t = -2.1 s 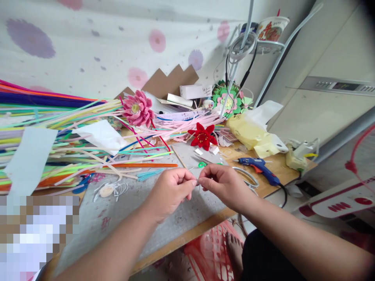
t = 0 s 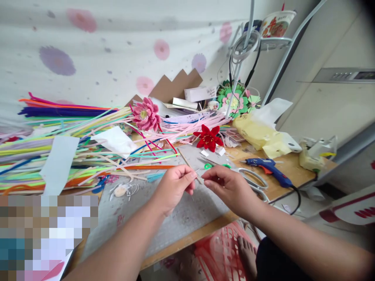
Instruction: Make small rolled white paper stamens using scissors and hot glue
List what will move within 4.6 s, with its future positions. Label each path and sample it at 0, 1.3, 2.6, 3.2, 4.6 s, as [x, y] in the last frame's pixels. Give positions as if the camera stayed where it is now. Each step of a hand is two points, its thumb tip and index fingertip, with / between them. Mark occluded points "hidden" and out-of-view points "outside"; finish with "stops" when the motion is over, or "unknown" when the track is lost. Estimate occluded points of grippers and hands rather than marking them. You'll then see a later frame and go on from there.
large silver scissors: [233, 169] [233, 169] [247, 170] [229, 210] [221, 207]
small white paper strip: [198, 178] [199, 180] [191, 167] [183, 165] [185, 169]
left hand: [199, 173]/[195, 181] [201, 177]/[198, 184] [193, 167]/[190, 172] [184, 165]/[183, 170] [187, 168]/[186, 173]
right hand: [204, 181]/[203, 181] [204, 179]/[202, 185] [251, 179]/[246, 160] [224, 223]/[223, 221] [218, 217]/[226, 223]

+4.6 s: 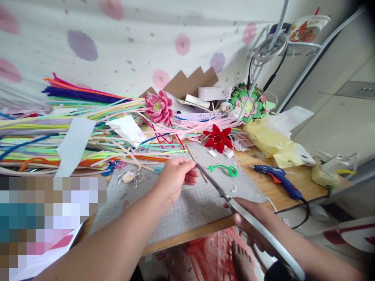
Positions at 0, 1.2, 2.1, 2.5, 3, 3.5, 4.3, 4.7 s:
large silver scissors: [236, 205] [254, 179] [249, 176] stops
curled green pipe cleaner: [224, 169] [224, 169] [224, 169] [224, 169] [203, 169] [182, 168] [216, 143] [216, 143]
small white paper strip: [195, 165] [189, 155] [231, 235] [223, 225] [215, 215] [207, 206] [191, 158] [192, 158]
tiny curled white paper scrap: [234, 189] [234, 189] hidden hidden hidden hidden [220, 166] [222, 166]
left hand: [197, 163]/[195, 168] [193, 156]/[192, 156] [229, 235]/[227, 235] [231, 276]/[227, 266] [220, 267]/[219, 263] [205, 207]/[203, 209] [194, 159]/[189, 161] [195, 160]/[191, 163]
right hand: [227, 216]/[232, 223] [250, 182]/[251, 175] [199, 178]/[194, 177] [169, 153]/[170, 156] [127, 171]/[124, 175] [191, 170]/[180, 162] [225, 166]/[220, 164] [204, 180]/[199, 184]

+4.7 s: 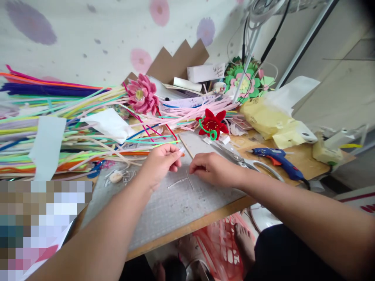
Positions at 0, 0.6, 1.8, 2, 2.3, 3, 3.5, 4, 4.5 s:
small white paper strip: [182, 151] [188, 155] [209, 173] [213, 171] [210, 170] [207, 168] [203, 165] [191, 180] [182, 146]
left hand: [185, 153]/[180, 156] [191, 156]/[186, 162] [208, 176]/[212, 167] [213, 185]/[216, 187] [213, 184]/[213, 183] [208, 183]/[211, 186] [206, 180]/[211, 181] [199, 178]/[202, 183] [183, 148]/[183, 144]
right hand: [197, 173]/[191, 177] [220, 177]/[221, 185] [231, 188]/[230, 173] [218, 185]/[219, 172] [212, 184]/[214, 170] [211, 180]/[216, 167] [211, 180]/[217, 167] [209, 184]/[212, 174] [198, 186]/[189, 190]

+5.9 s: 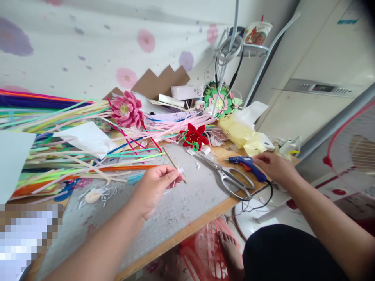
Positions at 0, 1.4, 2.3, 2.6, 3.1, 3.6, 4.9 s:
blue hot glue gun: [248, 164] [225, 188] [225, 188] [225, 188] [234, 170] [245, 161] [239, 161]
right hand: [251, 160]/[253, 162] [215, 196]/[223, 201] [219, 196]/[229, 202] [219, 197]/[229, 203] [225, 181]/[226, 178] [241, 156]/[245, 161] [177, 167]/[179, 172]

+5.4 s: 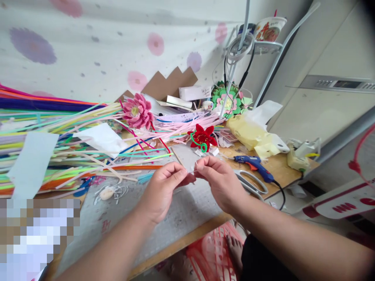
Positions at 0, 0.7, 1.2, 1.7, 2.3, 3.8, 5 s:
left hand: [190, 171]/[188, 177] [190, 172]/[189, 178] [189, 172]/[188, 178] [192, 178]/[190, 184] [192, 178]/[190, 183] [193, 177]/[193, 185] [193, 177]/[193, 185]
right hand: [196, 167]/[200, 170] [194, 174]/[197, 179] [198, 172]/[197, 176] [197, 168]/[198, 176] [199, 178]/[198, 177] [200, 177]/[196, 181] [197, 175]/[197, 181]

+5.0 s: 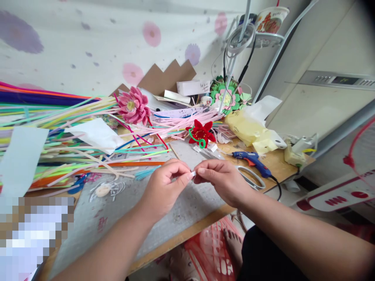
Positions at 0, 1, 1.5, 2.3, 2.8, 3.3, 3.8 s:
large silver scissors: [231, 164] [231, 164] [231, 164] [231, 168] [230, 199] [218, 203] [215, 202]
small white paper strip: [193, 174] [192, 175] [195, 176] [180, 161] [174, 159] stops
left hand: [191, 173]/[191, 181] [191, 174]/[191, 183] [192, 175]/[192, 183] [182, 162]/[181, 170] [176, 159]/[177, 165] stops
right hand: [196, 171]/[195, 177] [191, 176]/[196, 177] [198, 162]/[202, 170] [242, 181]/[233, 166] [234, 211]/[221, 203] [216, 221]/[221, 223] [212, 215]/[218, 218]

